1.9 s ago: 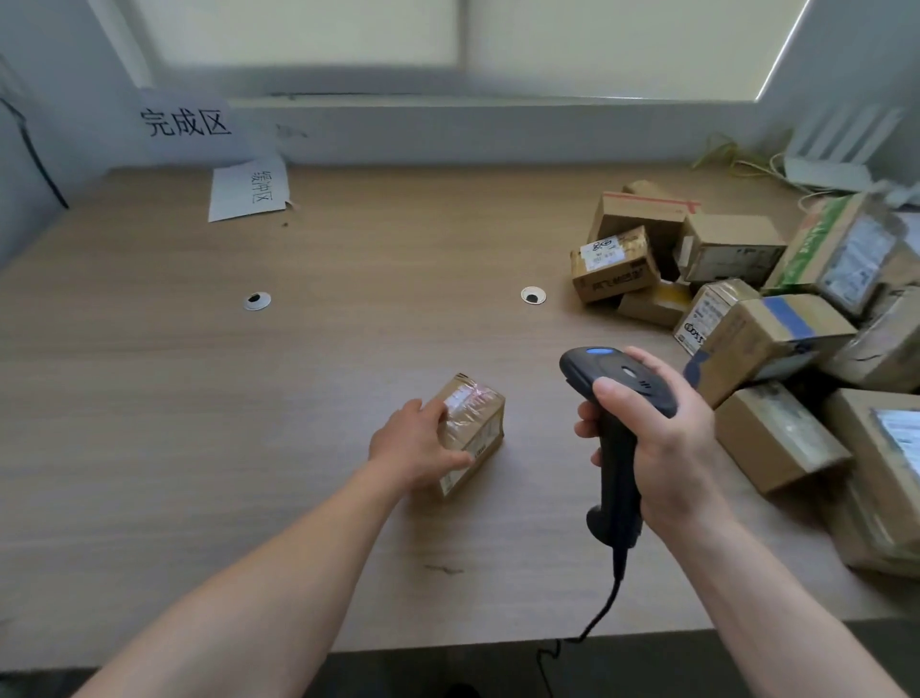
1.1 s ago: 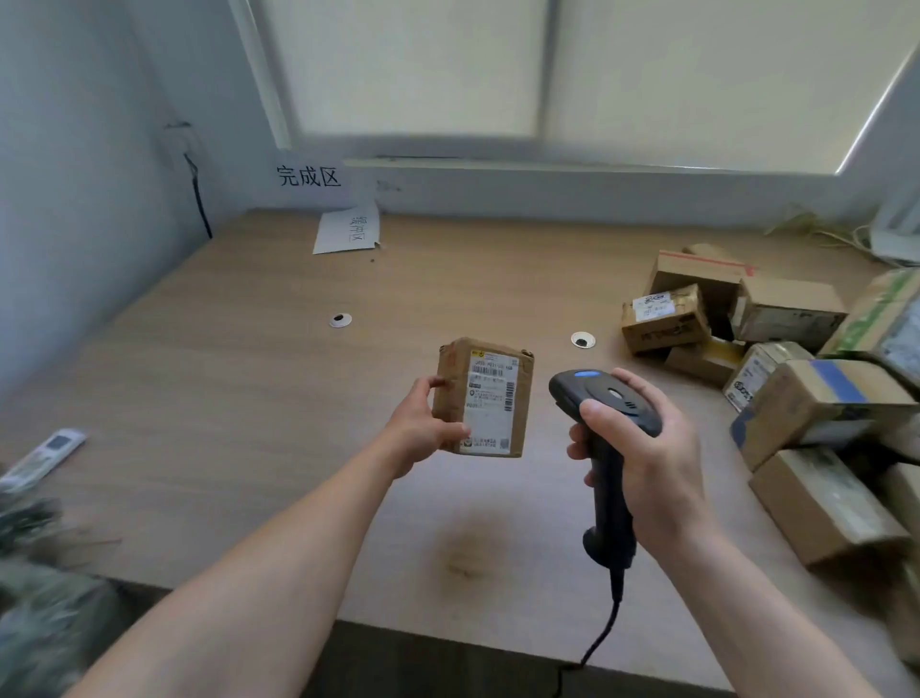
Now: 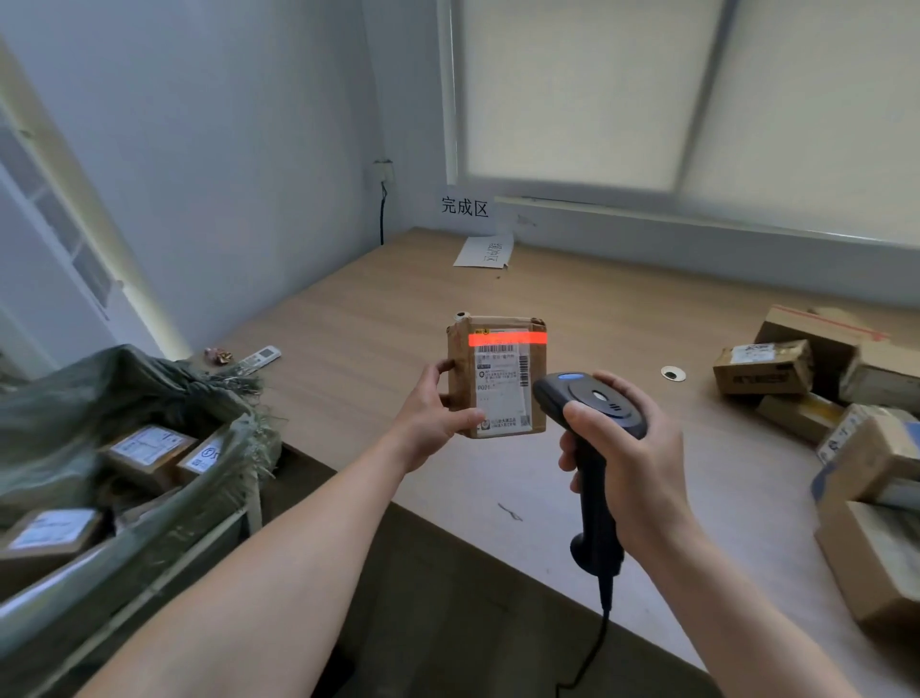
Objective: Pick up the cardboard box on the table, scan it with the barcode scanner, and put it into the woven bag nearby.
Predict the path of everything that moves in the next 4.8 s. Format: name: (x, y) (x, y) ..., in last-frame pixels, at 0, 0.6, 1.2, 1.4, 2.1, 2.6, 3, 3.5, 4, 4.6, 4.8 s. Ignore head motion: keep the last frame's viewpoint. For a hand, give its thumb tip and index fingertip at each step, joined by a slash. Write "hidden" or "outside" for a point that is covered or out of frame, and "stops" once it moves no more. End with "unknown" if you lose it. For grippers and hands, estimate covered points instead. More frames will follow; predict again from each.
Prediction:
black barcode scanner: (594, 453) (415, 416) (219, 357) (185, 366) (189, 387) (204, 385) (190, 382) (198, 383) (197, 382) (204, 388) (207, 388)
small cardboard box with yellow-cornered label: (499, 376) (396, 357) (259, 318) (195, 330) (160, 412) (178, 410) (177, 416) (187, 416) stops
left hand: (483, 415)/(460, 365) (373, 394)/(356, 350) (230, 351)/(221, 321) (167, 357)/(160, 339) (143, 402)/(124, 421) (169, 405)/(159, 425) (156, 407)/(143, 434) (175, 415)/(131, 422) (147, 407)/(142, 417) (149, 411)/(136, 418) (139, 409)/(122, 417)
right hand: (568, 410)/(580, 373) (386, 381)/(410, 347) (190, 333)/(232, 297) (159, 346)/(196, 313) (176, 370)/(191, 339) (184, 371)/(216, 345) (173, 368)/(200, 344) (180, 371)/(203, 343) (178, 367)/(207, 343) (183, 370)/(219, 348) (186, 373)/(216, 346)

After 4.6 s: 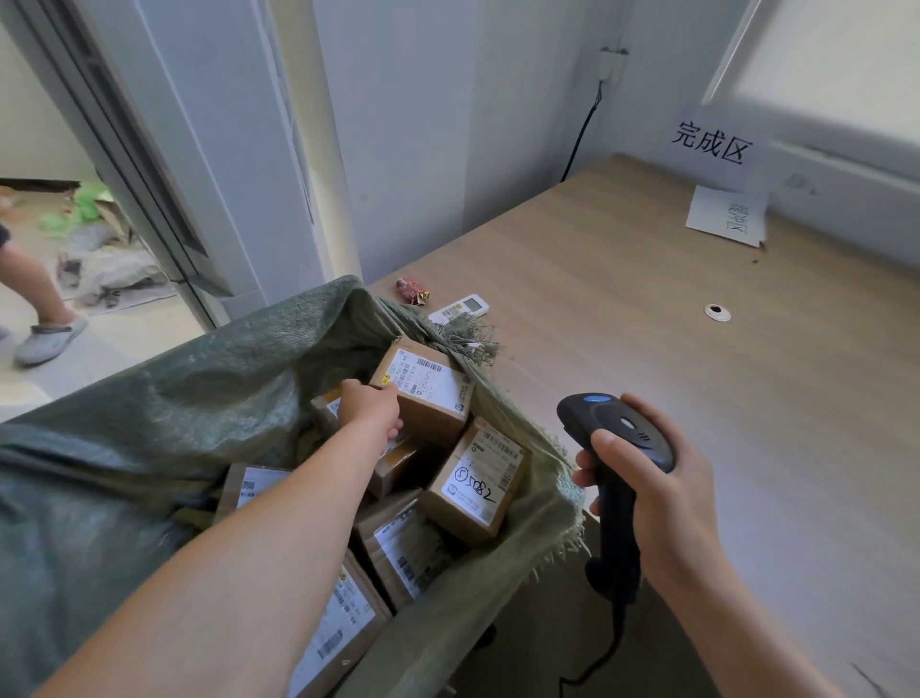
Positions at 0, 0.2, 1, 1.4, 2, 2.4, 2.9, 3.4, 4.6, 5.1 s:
black barcode scanner: (615, 476) (632, 486) outside hidden hidden hidden hidden hidden outside outside
left hand: (387, 386)/(364, 385) (382, 385)/(353, 384) (684, 473)/(653, 457) outside outside outside outside outside outside outside
right hand: (595, 443)/(611, 390) (596, 446)/(626, 398) outside unknown

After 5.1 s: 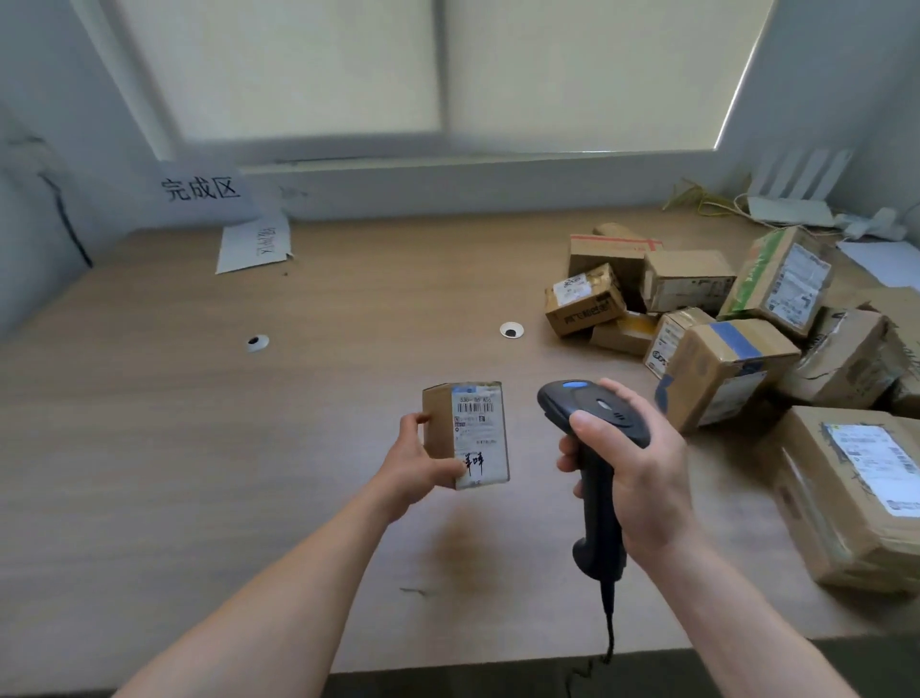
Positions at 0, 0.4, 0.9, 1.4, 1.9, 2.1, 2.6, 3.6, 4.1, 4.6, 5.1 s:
black barcode scanner: (597, 459) (451, 430) (431, 466) (463, 558) outside outside outside outside outside outside outside
narrow cardboard box with handwritten label: (466, 435) (375, 374) (311, 374) (268, 420) outside outside outside outside outside outside hidden
left hand: (462, 473)/(433, 420) (366, 419)/(330, 358) (309, 430)/(252, 363) (276, 490)/(190, 420) outside outside outside outside outside (286, 557)/(257, 516) (682, 477)/(629, 448)
right hand: (576, 416)/(588, 375) (416, 393)/(433, 345) (381, 428)/(394, 367) (399, 555)/(402, 409) outside outside outside outside outside outside/(574, 601) outside

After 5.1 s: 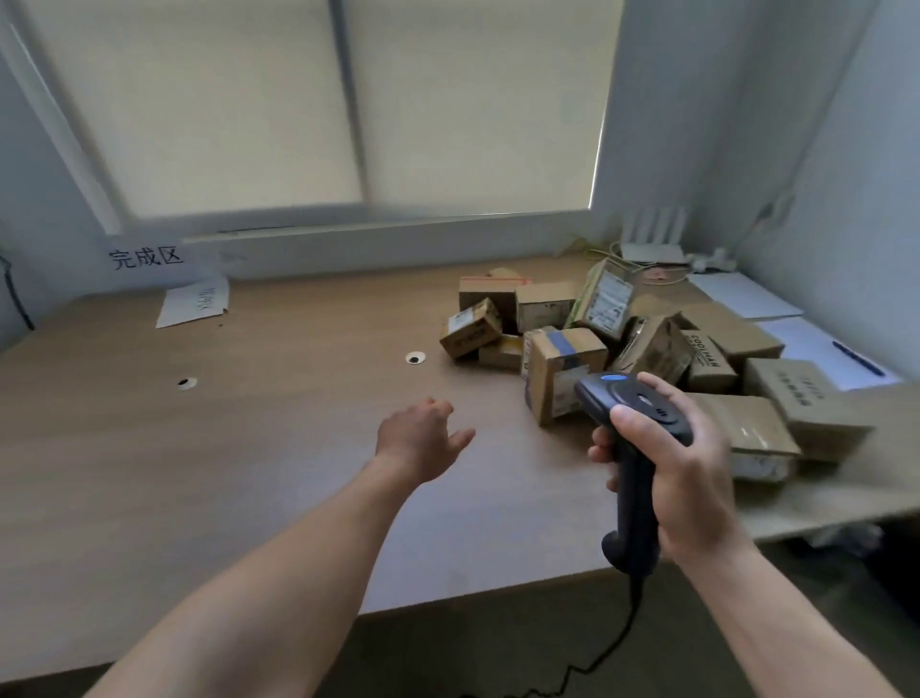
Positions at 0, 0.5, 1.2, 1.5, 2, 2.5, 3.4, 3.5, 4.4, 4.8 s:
black barcode scanner: (634, 453) (667, 369) (608, 347) (567, 383) (548, 413) (401, 420) (220, 438) (216, 439) outside outside
cardboard box with blue tape: (563, 371) (569, 360) (522, 373) (463, 428) (456, 445) (331, 411) (141, 412) (129, 415) outside outside
left hand: (472, 424)/(447, 412) (571, 360)/(555, 342) (508, 387)/(510, 335) (442, 462)/(420, 422) (436, 462)/(432, 435) (326, 452)/(297, 394) (181, 457)/(142, 399) (173, 460)/(130, 401) outside outside
right hand: (610, 412)/(630, 371) (656, 337)/(674, 319) (595, 319)/(606, 307) (552, 354)/(560, 335) (532, 381)/(540, 361) (377, 389)/(395, 363) (187, 408)/(209, 376) (180, 411)/(204, 376) outside outside

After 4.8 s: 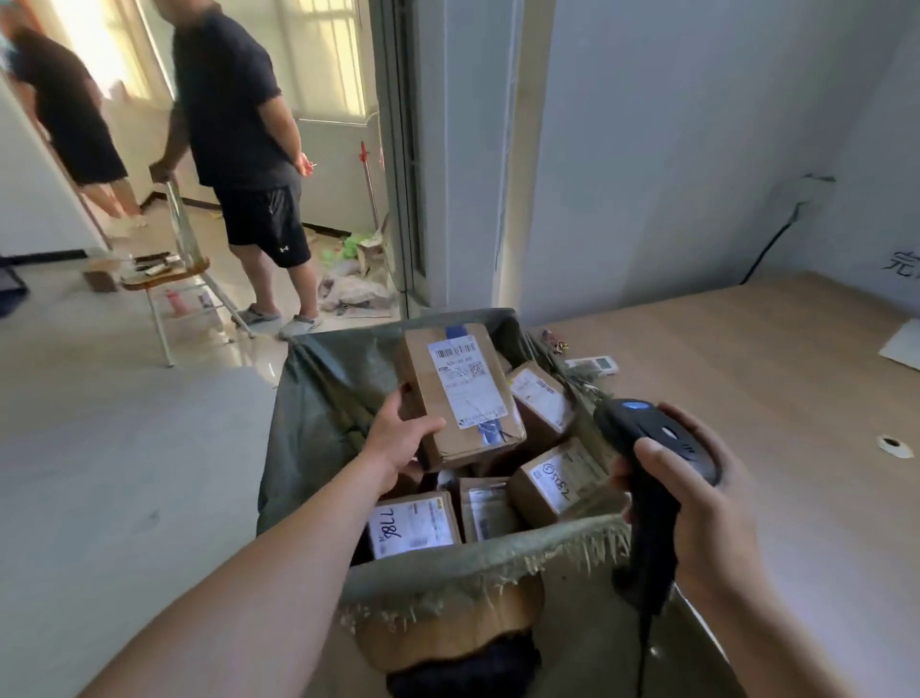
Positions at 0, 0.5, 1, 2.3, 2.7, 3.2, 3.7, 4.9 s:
black barcode scanner: (654, 486) (554, 436) (555, 439) hidden hidden hidden hidden hidden
cardboard box with blue tape: (460, 394) (405, 393) (405, 392) outside stops
left hand: (442, 418)/(425, 387) (392, 404)/(373, 395) (385, 404)/(384, 392) outside unknown
right hand: (619, 454)/(648, 401) (535, 406)/(554, 377) (527, 417)/(559, 383) unknown

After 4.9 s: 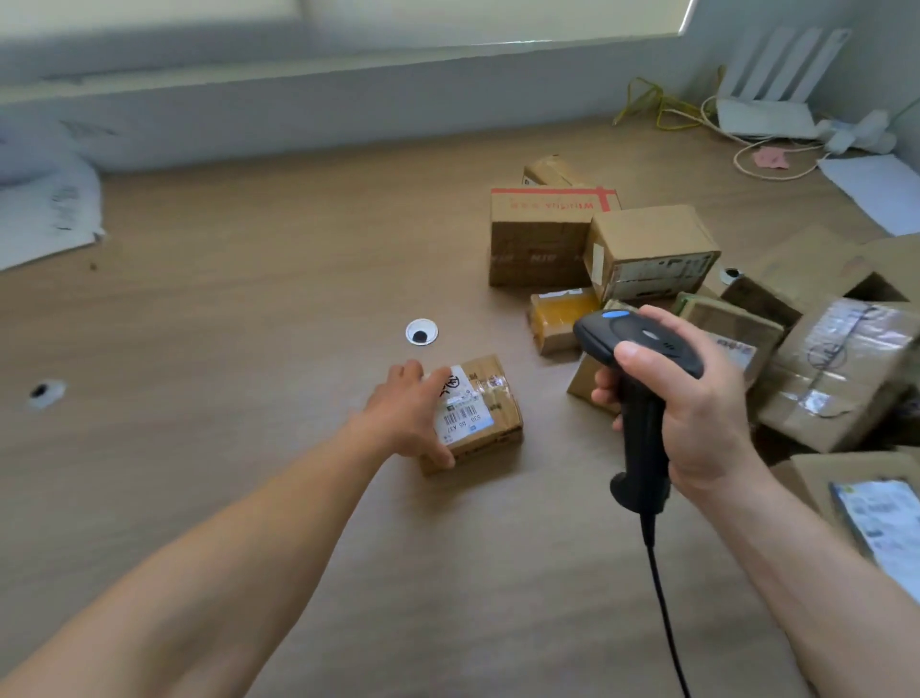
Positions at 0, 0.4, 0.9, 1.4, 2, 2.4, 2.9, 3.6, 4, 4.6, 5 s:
black barcode scanner: (641, 391) (659, 601) outside outside hidden hidden hidden hidden hidden hidden hidden
small printed cardboard box with scribbled label: (471, 412) (461, 535) (490, 695) (439, 693) outside outside hidden hidden hidden hidden hidden
left hand: (451, 463)/(444, 372) (428, 587)/(418, 499) outside outside outside unknown
right hand: (620, 345)/(629, 302) (632, 571)/(632, 455) outside outside unknown

